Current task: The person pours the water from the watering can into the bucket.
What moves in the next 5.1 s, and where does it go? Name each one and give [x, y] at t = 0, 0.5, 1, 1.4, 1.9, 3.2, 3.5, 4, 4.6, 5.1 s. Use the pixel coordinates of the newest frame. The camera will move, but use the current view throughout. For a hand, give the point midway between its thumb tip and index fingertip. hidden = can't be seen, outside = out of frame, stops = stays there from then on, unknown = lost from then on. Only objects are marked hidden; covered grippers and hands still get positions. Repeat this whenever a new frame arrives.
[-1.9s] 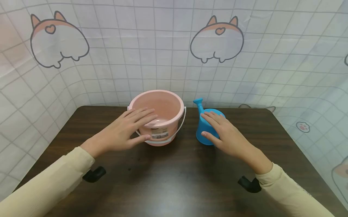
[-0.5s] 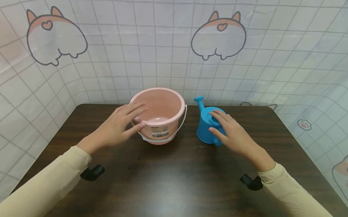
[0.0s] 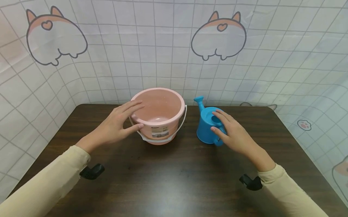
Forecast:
left hand: [145, 115] [142, 113] [137, 110] [135, 109] [135, 109] [135, 108] [134, 107] [133, 107] [135, 109] [135, 109]
right hand: [211, 120] [213, 118] [215, 117] [215, 118] [217, 118] [220, 122] [220, 123] [219, 127] stops

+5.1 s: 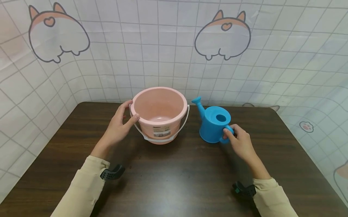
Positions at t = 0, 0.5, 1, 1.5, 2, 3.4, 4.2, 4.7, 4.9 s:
blue plastic watering can: [214, 124] [215, 124] [215, 124] [214, 123] [213, 121] [217, 116] [219, 111] [223, 112] [224, 113]
right hand: [222, 130] [223, 130] [223, 126] [222, 127] [223, 122] [229, 114] [233, 108] [239, 107] [240, 108]

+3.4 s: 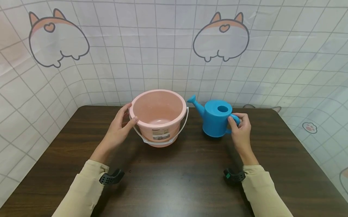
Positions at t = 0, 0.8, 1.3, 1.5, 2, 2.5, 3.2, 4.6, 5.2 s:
blue plastic watering can: [216, 118] [218, 112] [223, 113] [223, 115] [220, 114] [219, 114] [217, 115] [216, 116] [214, 116]
right hand: [229, 116] [233, 109] [239, 108] [240, 109] [236, 109] [236, 109] [234, 109] [232, 109] [231, 108]

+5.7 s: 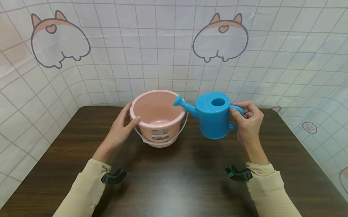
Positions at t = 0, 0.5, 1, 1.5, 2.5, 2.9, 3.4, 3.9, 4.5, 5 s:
right hand: [230, 107] [229, 106] [229, 106] [229, 104] [228, 102] [227, 102] [227, 101] [226, 100] stops

